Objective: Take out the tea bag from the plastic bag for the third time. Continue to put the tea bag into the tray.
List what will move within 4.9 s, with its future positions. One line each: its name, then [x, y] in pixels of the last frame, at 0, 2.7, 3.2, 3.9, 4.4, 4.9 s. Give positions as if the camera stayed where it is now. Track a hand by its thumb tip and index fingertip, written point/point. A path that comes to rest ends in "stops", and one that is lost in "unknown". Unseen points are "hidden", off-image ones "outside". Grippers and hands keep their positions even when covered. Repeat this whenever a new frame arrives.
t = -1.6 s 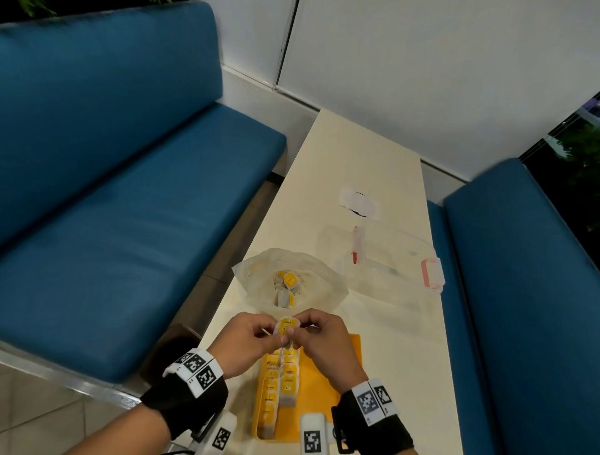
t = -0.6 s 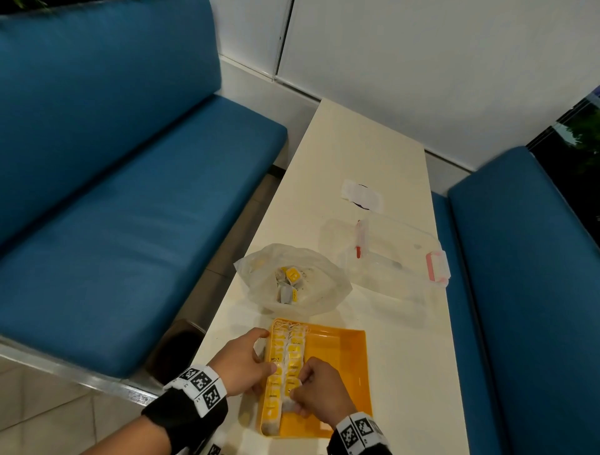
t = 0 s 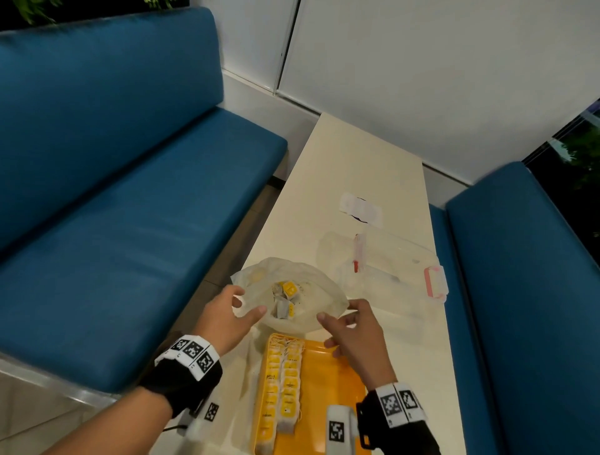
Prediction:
translucent plastic bag: [289, 294] [294, 291] [296, 289] [302, 288] [312, 300] [311, 317]
bunch of yellow-tagged tea bags: hidden hidden hidden [318, 297] [309, 287] [323, 290]
right hand: [322, 313]/[341, 305] [322, 302]/[323, 291] [327, 302]/[329, 291] [346, 295]/[346, 287] [344, 300]/[346, 292] [331, 325]/[329, 281]

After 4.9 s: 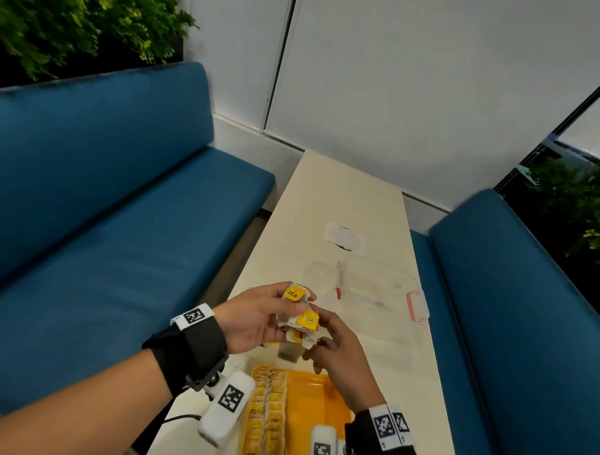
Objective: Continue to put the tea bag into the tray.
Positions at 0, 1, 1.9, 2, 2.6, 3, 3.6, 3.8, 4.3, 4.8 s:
translucent plastic bag: [292, 345] [273, 322] stops
bunch of yellow-tagged tea bags: [299, 315] [222, 397] [217, 409] [224, 412] [239, 406] [241, 402] [241, 401] [241, 400] [215, 417] [220, 436]
tea bag with yellow tag: hidden [270, 389] [286, 373] [284, 377] [279, 389] [276, 398] [278, 376] [280, 370] [290, 431] outside
left hand: [306, 308]/[316, 302] [228, 403]/[243, 381] [247, 382]/[244, 382] [256, 385]/[258, 378] [273, 385]/[271, 383] [277, 390]/[275, 387] [278, 379]/[276, 381] [276, 376]/[276, 374] [248, 393]/[244, 389] [254, 411]/[248, 393]
right hand: [310, 351]/[306, 307] [272, 394]/[270, 371] [293, 376]/[291, 378] [289, 381]/[286, 380] [293, 391]/[285, 384] [280, 388]/[270, 374] [285, 371]/[285, 366] [288, 367]/[289, 366] [303, 428]/[298, 421] outside

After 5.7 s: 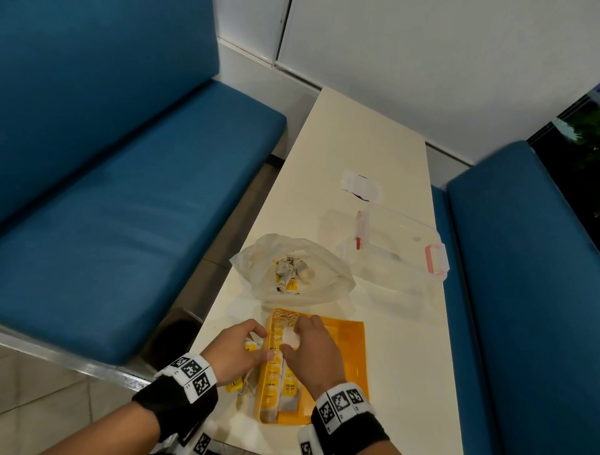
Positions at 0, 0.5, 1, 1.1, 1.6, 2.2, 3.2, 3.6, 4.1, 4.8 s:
bunch of yellow-tagged tea bags: [243, 370] [243, 369] [243, 368] [244, 368] [243, 372] [243, 373] [244, 343] [253, 331] [253, 335] [260, 347]
tea bag with yellow tag: [291, 338] [290, 333] [313, 319] [309, 333] [294, 399] [291, 402] [288, 398] stops
tea bag with yellow tag: hidden hidden hidden hidden hidden hidden hidden [271, 325] [284, 322] [294, 326]
left hand: [273, 349]/[267, 333] [274, 347]/[267, 332] [273, 347]/[267, 331] [273, 347]/[267, 331] [273, 347]/[266, 332] [273, 347]/[266, 333] [264, 304]/[271, 311] [262, 292]/[271, 300] [273, 306]/[280, 307] [292, 329]/[294, 322]
right hand: [281, 341]/[294, 326] [287, 333]/[293, 324] [319, 317]/[318, 321] [317, 332]/[320, 334] [303, 394]/[298, 391] [291, 407]/[297, 388] [263, 362]/[276, 339] [272, 340]/[283, 327] [292, 325]/[292, 318] [296, 326]/[298, 313]

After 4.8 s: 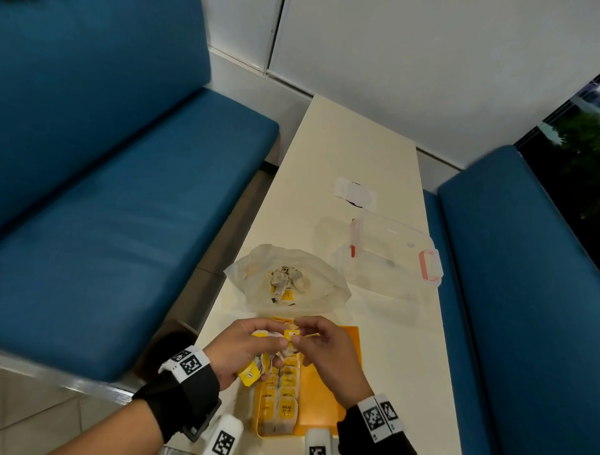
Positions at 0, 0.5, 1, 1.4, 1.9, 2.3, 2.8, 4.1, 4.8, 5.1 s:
bunch of yellow-tagged tea bags: [257, 361] [256, 362] [257, 365] [239, 362] [242, 380] [244, 380] [245, 382] [244, 383] [244, 383] [237, 370]
tea bag with yellow tag: [291, 339] [290, 339] [294, 350] [303, 346] [294, 407] [290, 419] [287, 419] [283, 419] [282, 422] [278, 421]
left hand: [289, 343]/[290, 334] [286, 342]/[283, 342] [289, 344]/[287, 347] [271, 335]/[265, 334] [271, 360]/[260, 339] [269, 360]/[262, 339] [269, 359]/[262, 340] [268, 358]/[262, 340] [268, 358]/[261, 341] [264, 333]/[256, 348]
right hand: [292, 339]/[294, 325] [290, 343]/[294, 333] [307, 351]/[293, 338] [317, 339]/[309, 338] [305, 394]/[301, 397] [293, 423]/[295, 425] [289, 409]/[284, 410] [284, 421]/[296, 397] [291, 414]/[296, 397] [275, 366]/[283, 353]

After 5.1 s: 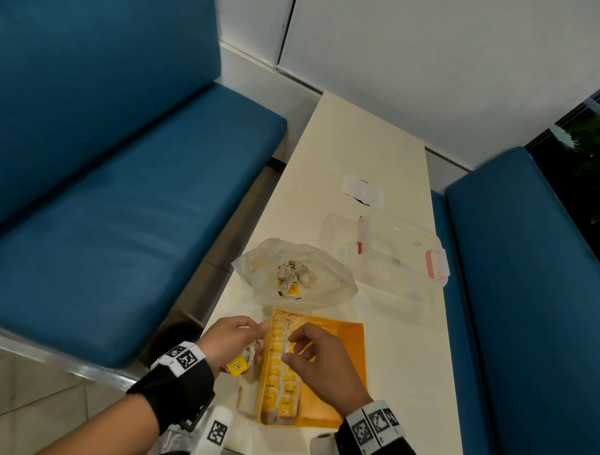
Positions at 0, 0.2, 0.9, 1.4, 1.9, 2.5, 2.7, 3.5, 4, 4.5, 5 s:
bunch of yellow-tagged tea bags: [243, 359] [244, 348] [251, 334] [249, 333] [250, 332] [251, 339] [256, 342] [250, 351] [247, 347] [252, 341] [247, 344]
tea bag with yellow tag: hidden hidden hidden hidden hidden [324, 331] [316, 337] [311, 334] stops
left hand: [270, 325]/[262, 339] [265, 309]/[263, 330] [260, 301]/[266, 313] [257, 307]/[266, 314] [267, 309]/[268, 319] [277, 328]/[266, 330] [276, 343]/[271, 313] [269, 353]/[267, 319] [267, 315]/[266, 332] [266, 312]/[274, 328] [267, 317]/[265, 329]
right hand: [281, 357]/[289, 344] [251, 363]/[260, 343] [245, 347]/[244, 336] [256, 347]/[235, 328] [260, 337]/[255, 333] [331, 330]/[327, 330] [324, 328]/[319, 331] [313, 325]/[314, 321] [308, 330]/[307, 318] [264, 351]/[258, 347] [312, 322]/[312, 324]

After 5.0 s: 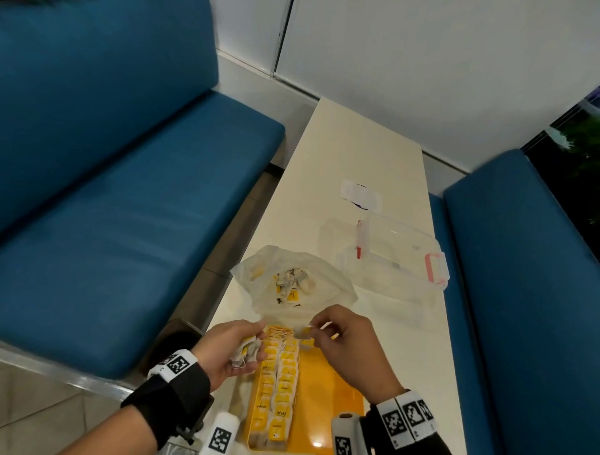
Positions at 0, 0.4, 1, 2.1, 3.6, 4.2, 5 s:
bunch of yellow-tagged tea bags: [247, 352] [247, 353] [246, 354] [259, 345] [254, 350] [247, 346] [246, 354]
tea bag with yellow tag: [304, 331] [321, 355] [309, 352] hidden [305, 345] hidden hidden
tea bag with yellow tag: hidden hidden hidden [263, 329] [303, 325] [308, 359] [306, 351]
left hand: [266, 324]/[265, 337] [273, 350]/[262, 352] [270, 360]/[257, 357] [262, 293]/[279, 331] [277, 324]/[276, 332] [271, 362]/[258, 353] [268, 323]/[262, 341]
right hand: [312, 329]/[312, 331] [329, 357]/[326, 354] [314, 355]/[311, 349] [263, 332]/[271, 336] [307, 328]/[313, 326] [318, 362]/[314, 357] [320, 350]/[321, 351]

